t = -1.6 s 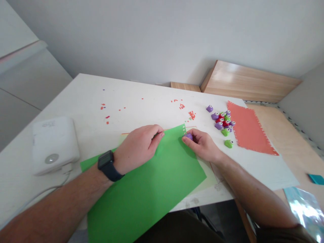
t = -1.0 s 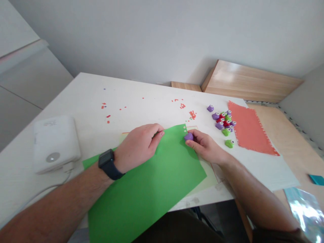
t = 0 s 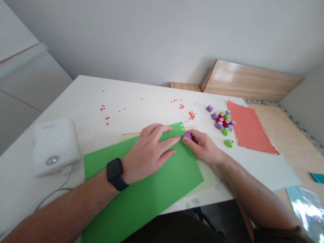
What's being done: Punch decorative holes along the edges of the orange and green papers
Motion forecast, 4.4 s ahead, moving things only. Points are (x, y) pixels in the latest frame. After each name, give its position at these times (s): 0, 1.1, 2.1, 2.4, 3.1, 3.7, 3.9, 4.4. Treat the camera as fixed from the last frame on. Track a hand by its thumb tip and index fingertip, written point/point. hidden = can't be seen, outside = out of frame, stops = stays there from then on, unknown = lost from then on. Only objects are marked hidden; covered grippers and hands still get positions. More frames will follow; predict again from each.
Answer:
left hand: (173, 150)/(179, 140) (177, 158)/(184, 143) (170, 144)/(165, 127) (167, 141)/(164, 129) (162, 135)/(165, 133) (162, 136)/(165, 134) stops
right hand: (184, 139)/(181, 139) (185, 143)/(182, 141) (185, 139)/(185, 140) (183, 139)/(184, 140) (185, 140)/(185, 140) (186, 141)/(186, 144) (186, 139)/(185, 142) (189, 135)/(188, 141)

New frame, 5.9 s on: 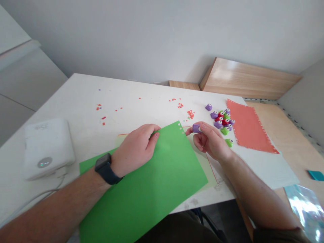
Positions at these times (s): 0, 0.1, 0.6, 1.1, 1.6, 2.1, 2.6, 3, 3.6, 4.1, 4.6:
right hand: (199, 125)/(192, 130) (200, 125)/(192, 130) (197, 127)/(192, 133) (197, 128)/(192, 131) (196, 129)/(192, 132) (188, 141)/(194, 134) (186, 141)/(192, 135) stops

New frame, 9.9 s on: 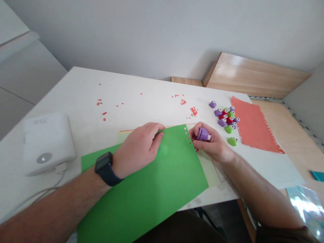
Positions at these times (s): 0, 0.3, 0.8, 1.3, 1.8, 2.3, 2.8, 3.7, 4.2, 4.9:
green paper sheet: (144, 180) (144, 180) (144, 181) (144, 181) (146, 181) (144, 182) (143, 191) stops
purple frog-shaped paper punch: (204, 134) (203, 135) (203, 135) (201, 137) (200, 135) (200, 135) (192, 143) (191, 145) (194, 142) (193, 143)
left hand: (164, 134)/(166, 133) (164, 134)/(166, 133) (164, 134)/(166, 133) (164, 135)/(167, 134) (164, 136)/(168, 134) (171, 140)/(170, 138) (179, 146)/(177, 148) (177, 147)/(177, 151) (179, 146)/(178, 148) (182, 154)/(180, 152)
right hand: (193, 145)/(198, 137) (192, 146)/(197, 138) (192, 147)/(198, 138) (191, 146)/(195, 140) (190, 142)/(194, 137) (187, 142)/(193, 138) (182, 154)/(185, 145) (183, 154)/(184, 146) (182, 150)/(187, 143) (181, 150)/(186, 145)

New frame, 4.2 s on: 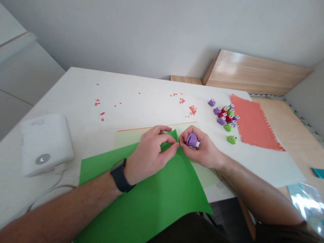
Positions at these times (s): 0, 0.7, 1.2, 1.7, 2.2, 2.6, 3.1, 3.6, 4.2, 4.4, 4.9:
green paper sheet: (142, 190) (141, 191) (140, 191) (140, 191) (142, 188) (142, 186) (141, 185) (138, 179) stops
purple frog-shaped paper punch: (192, 140) (191, 142) (191, 144) (194, 141) (206, 124) (207, 115) (208, 112) (197, 122) (192, 126) (193, 127) (190, 130)
left hand: (177, 145)/(176, 147) (181, 153)/(179, 151) (177, 151)/(177, 152) (175, 149)/(177, 152) (169, 142)/(172, 141) (168, 140)/(170, 140) (162, 137)/(166, 137) (156, 128)/(159, 127) stops
right hand: (181, 149)/(185, 142) (179, 149)/(184, 143) (180, 151)/(184, 144) (181, 147)/(187, 143) (192, 127)/(200, 125) (198, 115)/(203, 114) (202, 114)/(203, 115) (195, 125)/(193, 126) (192, 132)/(190, 129) (193, 131)/(189, 130) (188, 135)/(186, 134)

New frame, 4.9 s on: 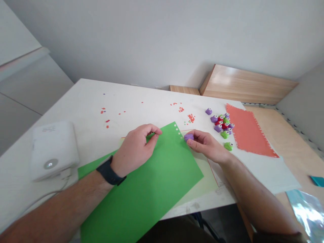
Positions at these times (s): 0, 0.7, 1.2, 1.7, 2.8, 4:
purple frog-shaped paper punch: (189, 137) (189, 138) (189, 139) (189, 139) (213, 127) hidden
bunch of colorful frog-shaped punches: (223, 124) (223, 124) (223, 124) (223, 124) (224, 120) (218, 116)
right hand: (187, 141)/(186, 141) (188, 143)/(186, 142) (186, 143)/(186, 143) (186, 145)/(185, 144) (211, 128)/(212, 123) (207, 120)/(226, 109)

